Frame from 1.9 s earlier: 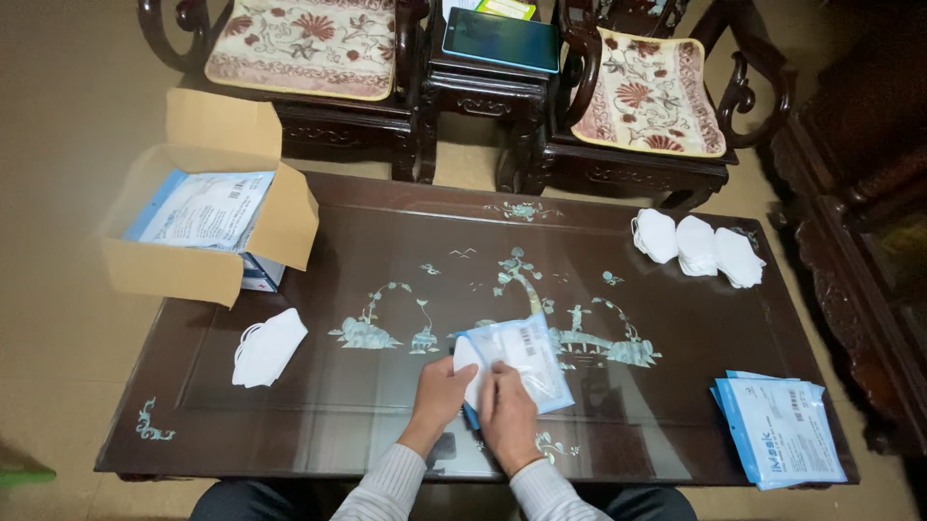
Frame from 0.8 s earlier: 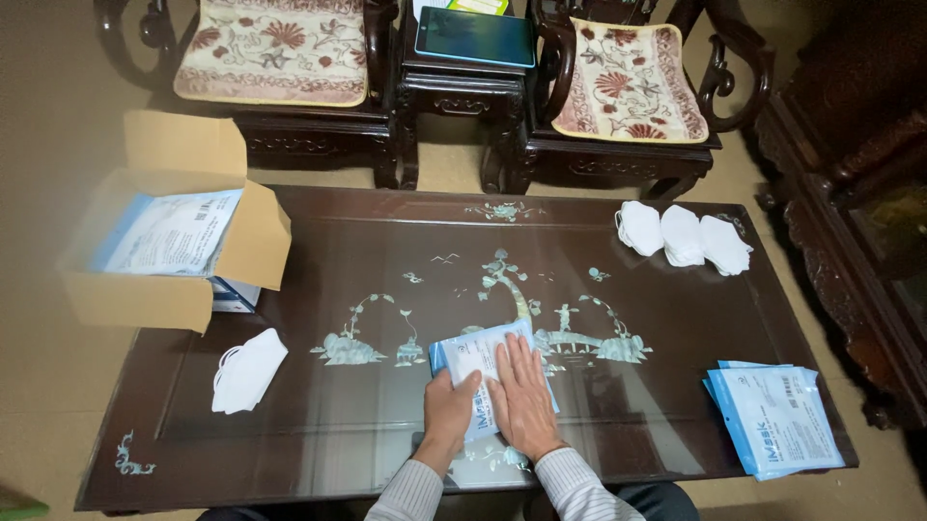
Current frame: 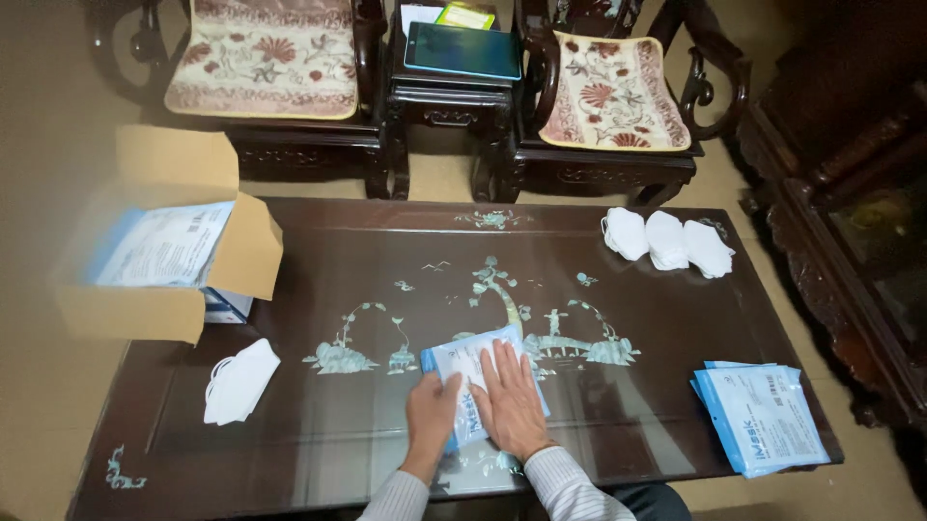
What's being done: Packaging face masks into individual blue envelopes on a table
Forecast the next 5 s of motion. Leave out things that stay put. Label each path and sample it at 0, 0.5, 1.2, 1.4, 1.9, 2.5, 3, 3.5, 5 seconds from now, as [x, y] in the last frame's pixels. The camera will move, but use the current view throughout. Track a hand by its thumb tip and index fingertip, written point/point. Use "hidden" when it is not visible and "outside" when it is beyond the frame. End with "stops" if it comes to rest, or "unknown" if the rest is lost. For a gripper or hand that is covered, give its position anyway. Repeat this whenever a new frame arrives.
blue mask envelope: [482, 384] [563, 370] [606, 369] stops
white face mask: [242, 382] [242, 382] [241, 376] [242, 376] [268, 375] [440, 363] [439, 365] [443, 364] [447, 389]
left hand: [456, 375]/[448, 395] [398, 379]/[398, 366] [247, 400]/[207, 388] [249, 406]/[206, 396] [263, 389]/[262, 387] [435, 381]/[439, 379] [435, 381]/[440, 382] [436, 389]/[442, 379] [442, 384]/[445, 377]
right hand: [473, 388]/[484, 349] [549, 370]/[562, 340] [596, 366]/[610, 343] [595, 368]/[609, 343] [596, 371]/[627, 343] [454, 368]/[449, 382] [452, 379]/[450, 383] [456, 386]/[450, 385] [574, 378]/[581, 380]

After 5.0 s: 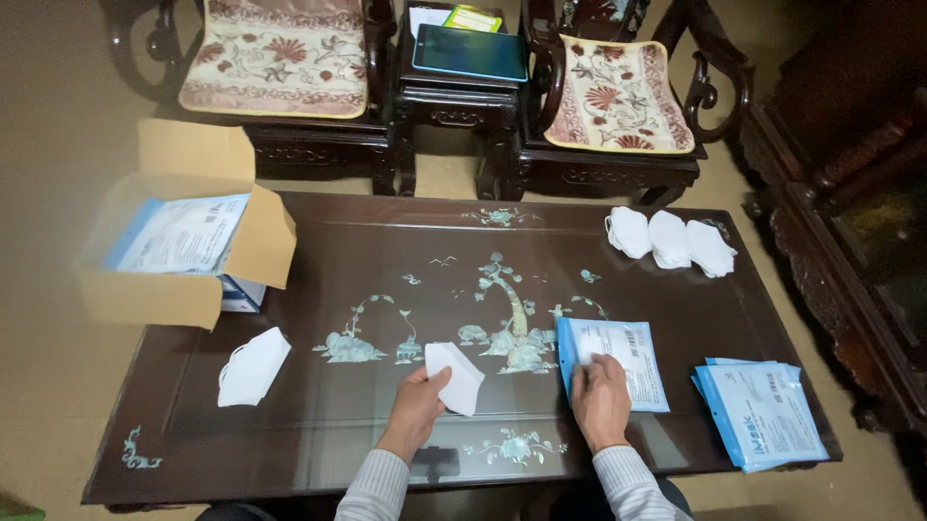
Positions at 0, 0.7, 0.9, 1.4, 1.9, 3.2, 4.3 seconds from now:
blue mask envelope: [611, 365] [486, 375] [482, 375] [485, 372] [486, 370] [580, 360] [607, 363]
left hand: [450, 371]/[452, 366] [447, 379]/[438, 391] [420, 351]/[451, 364] [470, 363]/[474, 356] [467, 368]/[467, 366] [405, 368]/[403, 357] [252, 392]/[210, 378]
right hand: [577, 369]/[585, 372] [459, 396]/[464, 391] [482, 370]/[498, 337] [483, 376]/[497, 337] [482, 378]/[492, 339] [569, 361]/[583, 335] [599, 362]/[612, 340]

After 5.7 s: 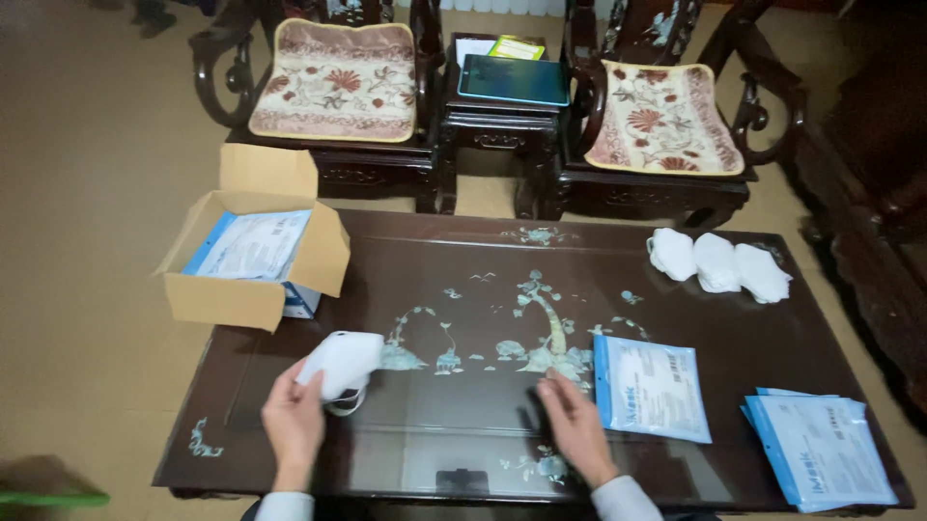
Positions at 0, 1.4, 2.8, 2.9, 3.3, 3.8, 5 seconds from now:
white face mask: [343, 362] [292, 377] [474, 376] [492, 360] [494, 360] [498, 400] [502, 396]
left hand: [318, 378]/[308, 365] [271, 392]/[256, 374] [459, 377]/[456, 364] [460, 356]/[478, 355] [486, 377]/[485, 377] [486, 407]/[490, 392] [499, 388]/[502, 388]
right hand: [542, 391]/[549, 367] [621, 391]/[635, 372] [487, 396]/[480, 391] [500, 378]/[497, 384] [506, 378]/[506, 381] [525, 393]/[508, 376] [612, 397]/[621, 386]

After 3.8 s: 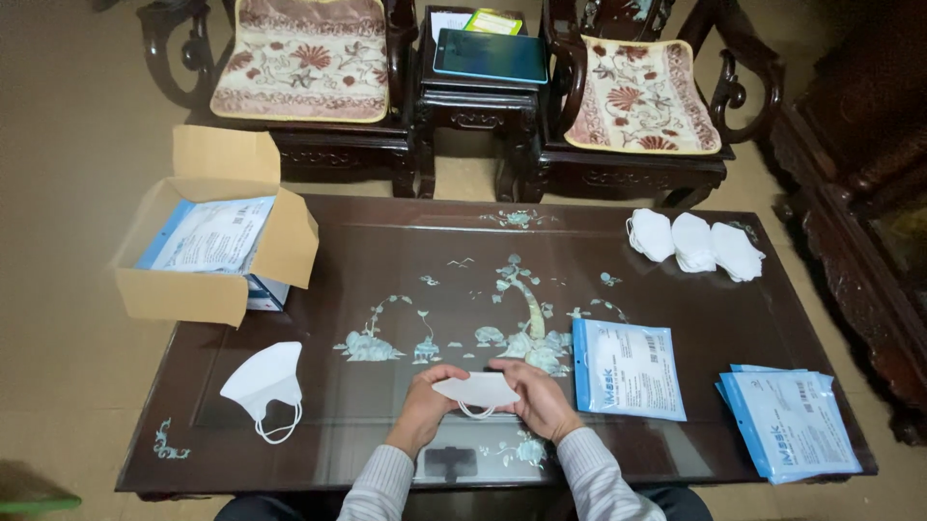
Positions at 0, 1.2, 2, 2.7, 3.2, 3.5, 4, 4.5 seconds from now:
blue mask envelope: [627, 368] [620, 371] [503, 384] [512, 383] [510, 384] [509, 384] [612, 369] [609, 372]
white face mask: [265, 378] [265, 378] [265, 378] [265, 378] [265, 378] [265, 378] [266, 376] [295, 363]
left hand: [465, 395]/[469, 380] [478, 376]/[481, 376] [436, 355]/[472, 357] [495, 375]/[493, 381] [490, 372]/[496, 374] [479, 376]/[472, 390] [252, 379]/[219, 371] [278, 371]/[275, 371]
right hand: [504, 381]/[487, 364] [591, 381]/[600, 369] [511, 377]/[527, 341] [509, 387]/[516, 347] [505, 387]/[511, 349] [494, 389]/[511, 349] [601, 366]/[615, 340] [603, 364]/[636, 338]

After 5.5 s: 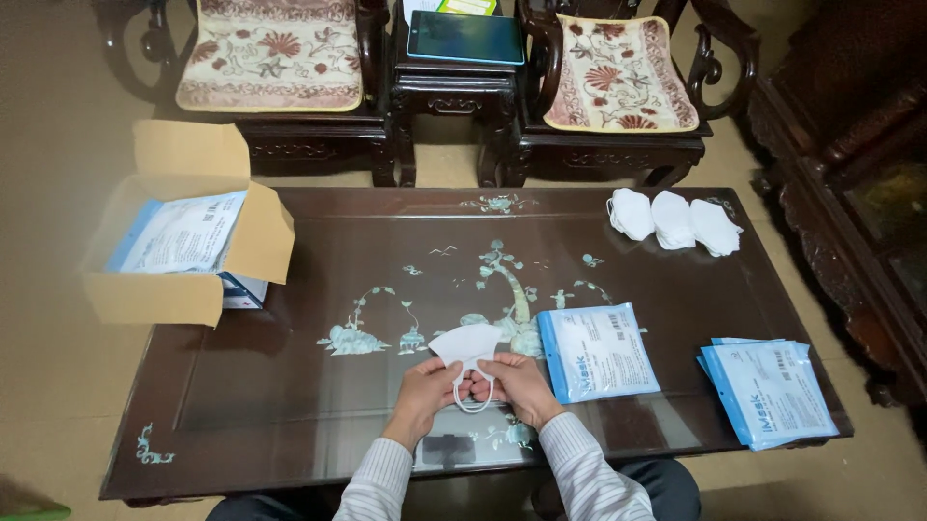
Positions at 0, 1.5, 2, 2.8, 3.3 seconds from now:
blue mask envelope: [597, 352] [599, 351] [512, 363] [498, 370] [498, 365]
white face mask: [466, 347] [462, 373] [466, 381] hidden hidden
left hand: [463, 365]/[461, 363] [455, 363]/[463, 358] [462, 371]/[456, 388] [470, 339]/[497, 344] [485, 362]/[488, 359]
right hand: [476, 363]/[472, 367] [572, 362]/[577, 363] [493, 383]/[499, 380] [503, 370]/[518, 329] [499, 376]/[507, 335]

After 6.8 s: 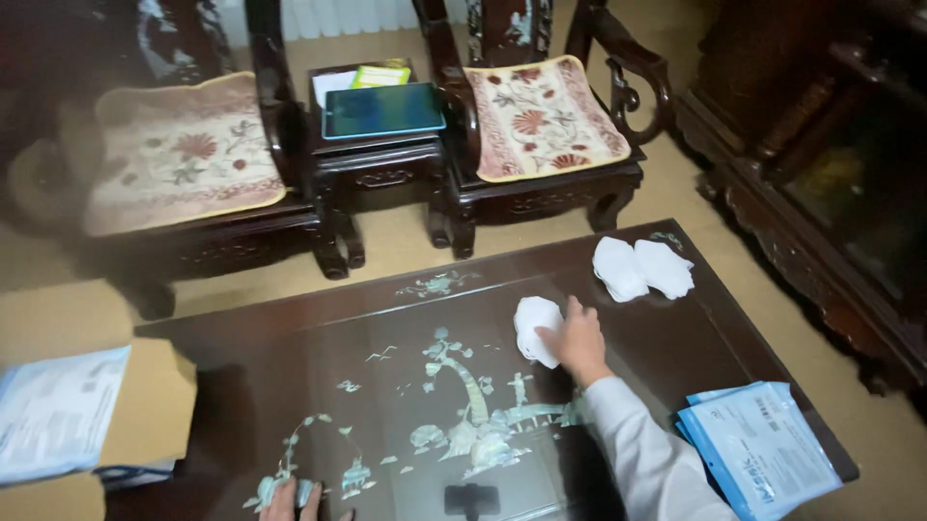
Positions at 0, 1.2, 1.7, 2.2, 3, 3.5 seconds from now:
stack of white masks: [539, 330] outside outside stops
white face mask: hidden hidden outside outside [403, 493] [415, 512]
left hand: [349, 510]/[318, 483] outside outside outside [404, 515]/[409, 519] outside/[405, 519]
right hand: [539, 330]/[575, 297] [479, 509]/[505, 460] [481, 504]/[505, 457] [480, 509]/[506, 459] [421, 512]/outside outside

